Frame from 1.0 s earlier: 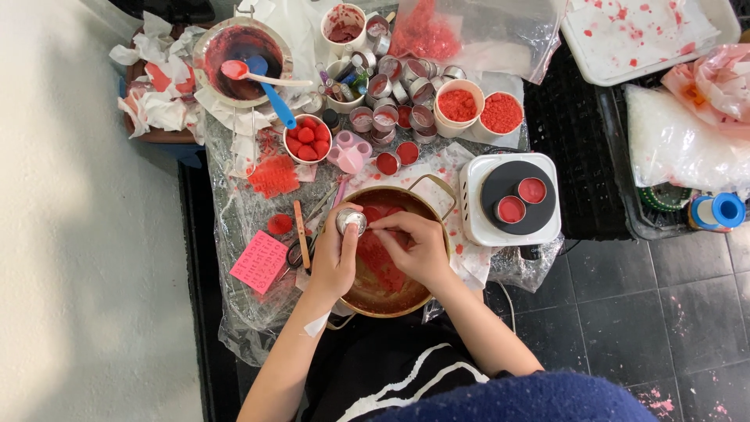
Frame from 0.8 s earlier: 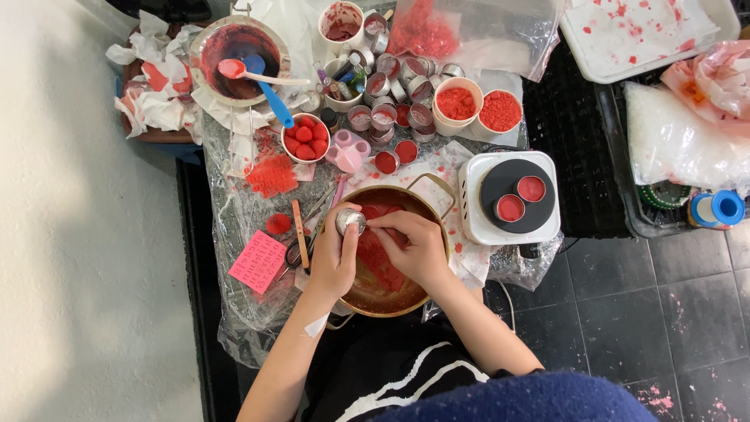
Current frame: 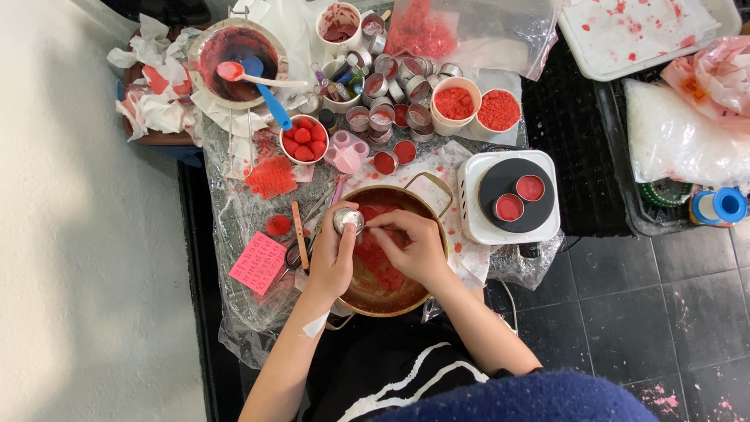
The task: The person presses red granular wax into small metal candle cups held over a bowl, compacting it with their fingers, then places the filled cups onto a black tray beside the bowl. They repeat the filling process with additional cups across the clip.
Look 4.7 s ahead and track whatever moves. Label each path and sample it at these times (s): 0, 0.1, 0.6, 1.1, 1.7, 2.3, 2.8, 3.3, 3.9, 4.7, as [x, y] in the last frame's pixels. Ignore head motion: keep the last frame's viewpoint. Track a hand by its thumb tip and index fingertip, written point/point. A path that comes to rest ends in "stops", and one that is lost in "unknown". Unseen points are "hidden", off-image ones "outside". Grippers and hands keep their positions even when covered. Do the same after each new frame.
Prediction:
small silver metal candle cup: [348, 220] [347, 219] [353, 223] [337, 219] [345, 216] [347, 217] [355, 223] [343, 223] [341, 228] [357, 246]
left hand: [350, 223]/[353, 207] [350, 224]/[350, 203] [359, 230]/[354, 206] [336, 218]/[343, 199] [345, 220]/[342, 195] [350, 224]/[344, 199] [360, 228]/[360, 204] [339, 225]/[348, 205] [355, 229]/[350, 214] [347, 228]/[356, 206]
right hand: [374, 233]/[371, 224] [380, 228]/[377, 219] [374, 227]/[376, 214] [384, 219]/[384, 217] [374, 228]/[370, 216] [375, 228]/[371, 218] [377, 225]/[373, 215] [380, 222]/[365, 208] [365, 242]/[379, 236] [363, 257]/[359, 219]

